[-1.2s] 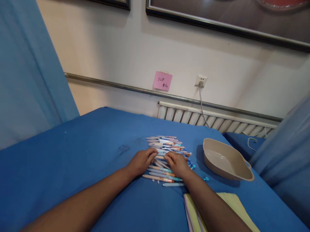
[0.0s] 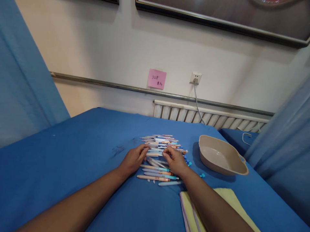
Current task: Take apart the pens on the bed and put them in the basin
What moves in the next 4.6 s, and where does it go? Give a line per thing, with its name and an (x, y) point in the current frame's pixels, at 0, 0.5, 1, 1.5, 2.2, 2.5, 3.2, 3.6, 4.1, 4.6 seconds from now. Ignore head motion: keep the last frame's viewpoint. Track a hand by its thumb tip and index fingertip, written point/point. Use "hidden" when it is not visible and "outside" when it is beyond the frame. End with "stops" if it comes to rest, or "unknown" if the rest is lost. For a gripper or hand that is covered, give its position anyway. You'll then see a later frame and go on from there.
pale blue pen: hidden hidden hidden (160, 163) (160, 155) (160, 150) (160, 153) (160, 153) (160, 152) (157, 151)
left hand: (148, 149)/(150, 148) (147, 148)/(148, 144) (155, 153)/(158, 149) (158, 149)/(159, 150) (155, 154)/(155, 155) (154, 153)/(158, 147) (156, 153)/(158, 151) (155, 150)/(156, 153) (154, 149)/(157, 149) (149, 143)/(150, 140)
right hand: (165, 154)/(164, 155) (169, 152)/(168, 152) (166, 154)/(164, 150) (176, 152)/(172, 148) (169, 157)/(166, 156) (170, 152)/(168, 152) (165, 155)/(165, 157) (166, 155)/(166, 156) (167, 155)/(167, 154) (173, 153)/(172, 152)

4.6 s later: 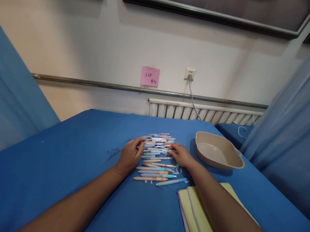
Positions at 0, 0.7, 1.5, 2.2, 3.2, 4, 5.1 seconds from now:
white pastel pen: hidden hidden hidden hidden hidden (157, 164) (159, 155)
left hand: (144, 144)/(146, 141) (154, 153)/(154, 153) (150, 149)/(152, 145) (153, 155)/(156, 146) (150, 152)/(152, 146) (149, 150)/(151, 146) (155, 156)/(157, 153)
right hand: (170, 152)/(169, 152) (165, 154)/(163, 154) (166, 154)/(163, 153) (163, 155)/(161, 155) (167, 153)/(167, 151) (165, 157)/(164, 154) (164, 157)/(164, 159)

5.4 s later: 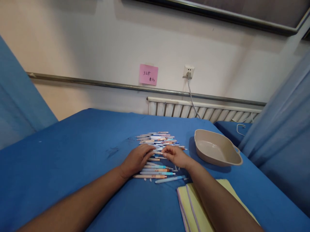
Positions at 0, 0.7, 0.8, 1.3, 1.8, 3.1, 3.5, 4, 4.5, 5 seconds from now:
pale pastel pen: hidden hidden hidden (152, 163) (152, 163) (155, 164) (154, 163) (157, 152) stops
left hand: (153, 154)/(156, 151) (153, 154)/(156, 146) (152, 153)/(155, 147) (150, 149)/(153, 146) (147, 146)/(150, 144) (150, 151)/(152, 146) (148, 148)/(151, 145) (153, 154)/(155, 148) (153, 153)/(156, 147) (152, 151)/(155, 146)
right hand: (163, 156)/(162, 156) (163, 153)/(162, 153) (163, 153)/(162, 152) (164, 153)/(162, 153) (168, 148)/(168, 149) (162, 165)/(160, 162) (163, 165)/(158, 162) (164, 155)/(163, 154) stops

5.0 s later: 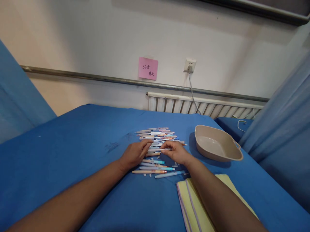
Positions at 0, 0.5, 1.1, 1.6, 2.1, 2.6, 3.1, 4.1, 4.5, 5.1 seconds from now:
cream pen with teal grip: (152, 161) (152, 161) (152, 161) (152, 161) (152, 161) (151, 161) (155, 146) (157, 146) (151, 144) (142, 144)
left hand: (151, 147)/(154, 141) (150, 144)/(152, 141) (143, 139)/(144, 137) (152, 147)/(152, 143) (155, 151)/(154, 151) (147, 144)/(151, 140) (153, 148)/(154, 145) (151, 147)/(152, 140) (145, 142)/(147, 143) (145, 144)/(146, 140)
right hand: (162, 151)/(161, 150) (164, 148)/(164, 148) (171, 145)/(171, 145) (164, 150)/(163, 149) (175, 145)/(174, 145) (158, 163)/(156, 160) (165, 143)/(166, 146) (164, 147)/(164, 147) (171, 143)/(171, 144) (171, 143)/(171, 145)

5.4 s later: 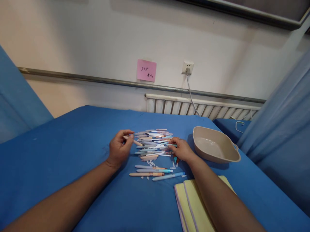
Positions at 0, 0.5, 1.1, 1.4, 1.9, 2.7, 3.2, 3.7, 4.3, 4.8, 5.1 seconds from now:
pale pen with orange grip: (150, 168) (150, 168) (155, 154) (155, 153) (155, 150) (155, 151) (153, 150) (151, 153) (144, 149) hidden hidden
left hand: (133, 136)/(133, 134) (150, 149)/(150, 148) (150, 151)/(151, 149) (151, 152)/(152, 150) (152, 154)/(154, 149) (151, 152)/(154, 144) (149, 151)/(151, 150) (150, 156)/(151, 155) (142, 151)/(141, 153) (149, 152)/(150, 148) (148, 149)/(151, 147)
right hand: (170, 146)/(169, 146) (161, 159)/(160, 157) (162, 154)/(160, 155) (160, 151)/(162, 153) (160, 151)/(161, 152) (161, 150)/(163, 152) (168, 147)/(169, 148) (170, 144)/(171, 146) (168, 146)/(169, 146) (162, 154)/(162, 151) (161, 170)/(157, 168)

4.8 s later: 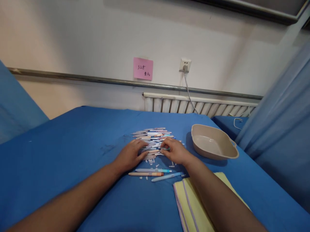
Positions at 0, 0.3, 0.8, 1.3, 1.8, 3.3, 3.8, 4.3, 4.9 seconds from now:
peach pen with orange grip: (146, 174) (146, 174) (146, 174) (146, 174) (146, 174) (146, 174) (146, 174) (147, 168) (150, 154)
light blue pen with teal grip: (154, 170) (151, 167) (154, 153) (154, 154) (152, 153) hidden hidden hidden hidden
left hand: (147, 152)/(149, 147) (146, 149)/(149, 147) (150, 155)/(152, 154) (148, 153)/(152, 151) (146, 149)/(149, 146) (153, 157)/(152, 159) (152, 159)/(151, 159) (147, 153)/(152, 152) (147, 150)/(150, 149)
right hand: (161, 153)/(161, 150) (159, 169)/(156, 168) (158, 155)/(159, 155) (158, 154)/(159, 154) (160, 154)/(161, 153) (159, 155)/(159, 155) (165, 151)/(165, 150) (154, 169)/(151, 169) (156, 155)/(158, 155)

